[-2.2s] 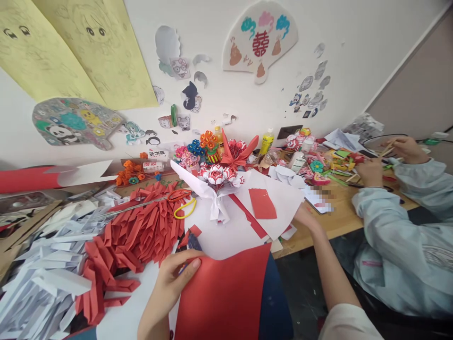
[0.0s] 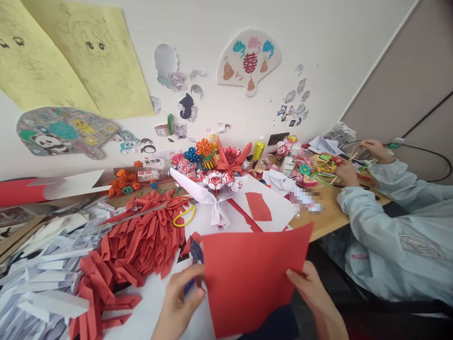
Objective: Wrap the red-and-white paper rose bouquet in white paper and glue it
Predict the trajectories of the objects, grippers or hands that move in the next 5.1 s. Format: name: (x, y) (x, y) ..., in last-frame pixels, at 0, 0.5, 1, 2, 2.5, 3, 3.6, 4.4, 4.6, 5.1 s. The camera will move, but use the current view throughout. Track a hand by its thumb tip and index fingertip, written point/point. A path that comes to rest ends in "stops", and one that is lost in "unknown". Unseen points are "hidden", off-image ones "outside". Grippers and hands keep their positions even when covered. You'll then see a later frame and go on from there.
flat red paper sheet: (251, 277) (143, 290) outside (77, 249) stops
white paper sheet: (268, 205) (268, 205) (268, 205) (268, 205) (269, 203) (269, 199) (262, 195) (264, 195) (264, 190) (263, 190)
right hand: (282, 269)/(273, 265) (289, 269)/(275, 262) (278, 257)/(270, 257) (273, 241)/(269, 229) (277, 229)/(270, 224) (281, 213)/(273, 206) (279, 201)/(271, 197) (294, 212)/(291, 211) (296, 207)/(296, 201) (290, 219)/(287, 218)

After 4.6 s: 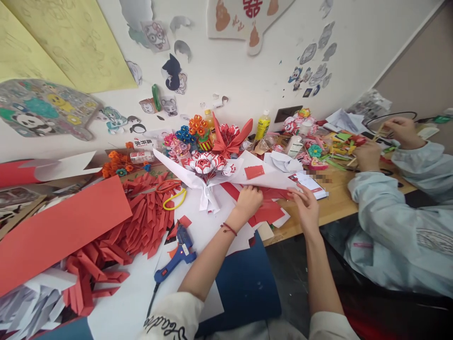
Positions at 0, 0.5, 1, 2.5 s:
left hand: (262, 200)/(259, 196) (265, 196)/(264, 198) (265, 198)/(263, 194) (261, 190)/(260, 190)
right hand: (294, 194)/(296, 187) (286, 206)/(283, 204) (278, 197)/(274, 190) (285, 202)/(276, 201)

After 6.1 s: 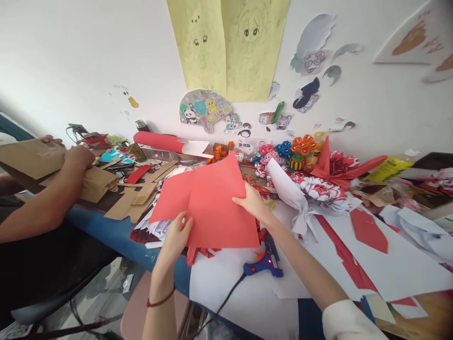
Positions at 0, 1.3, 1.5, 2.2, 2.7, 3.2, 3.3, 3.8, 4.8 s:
red wrapping paper sheet: (219, 206) (225, 207) (223, 202) (236, 193) (243, 198) (247, 204) (246, 205) (248, 209) (223, 202)
left hand: (194, 218)/(193, 214) (216, 222)/(213, 214) (216, 220)/(213, 214) (229, 220)/(227, 217) (238, 222)/(234, 211) (247, 231)/(237, 212) (248, 232)/(239, 213) (251, 234)/(242, 217) (214, 203)/(208, 193)
right hand: (235, 199)/(235, 186) (240, 200)/(238, 185) (244, 211)/(247, 192) unknown

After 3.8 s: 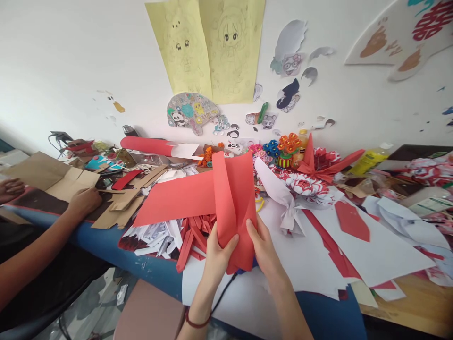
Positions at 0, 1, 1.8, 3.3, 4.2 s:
red wrapping paper sheet: (234, 208) (210, 203) (346, 268) (334, 266) (332, 269)
left hand: (238, 232)/(230, 217) (199, 204)/(195, 195) (328, 271)/(331, 246) (327, 255)/(321, 235) (330, 226)/(316, 210)
right hand: (248, 217)/(245, 201) (221, 187)/(217, 186) (369, 268)/(377, 256) (343, 263)/(353, 247) (331, 260)/(343, 247)

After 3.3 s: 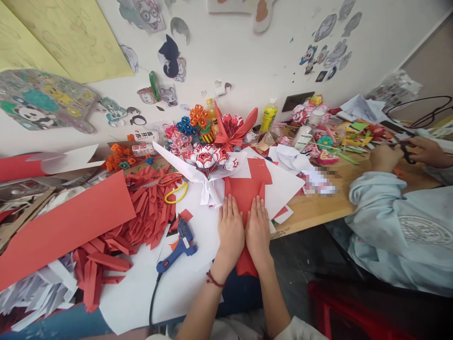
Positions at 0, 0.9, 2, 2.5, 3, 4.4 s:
left hand: (239, 213)/(234, 198) (241, 187)/(231, 177) (258, 252)/(266, 233) (274, 206)/(273, 193) (272, 202)/(270, 189) (268, 210)/(271, 195)
right hand: (250, 214)/(255, 198) (243, 215)/(251, 200) (245, 214)/(249, 200) (243, 215)/(248, 202) (244, 218)/(245, 204) (227, 274)/(230, 252)

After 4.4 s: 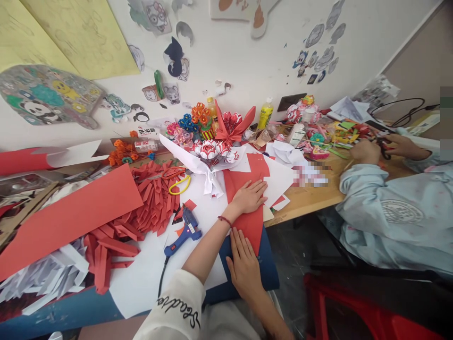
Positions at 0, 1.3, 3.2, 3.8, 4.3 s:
red wrapping paper sheet: (245, 212) (241, 201) (239, 203) (245, 200) (245, 199)
blue hot glue gun: (187, 231) (188, 229) hidden (231, 254) (231, 265)
left hand: (267, 198)/(268, 186) (190, 239)/(181, 228) unknown
right hand: (230, 256)/(232, 235) (252, 225)/(250, 241) (236, 223)/(246, 217) (254, 241)/(258, 229) (256, 242)/(256, 234)

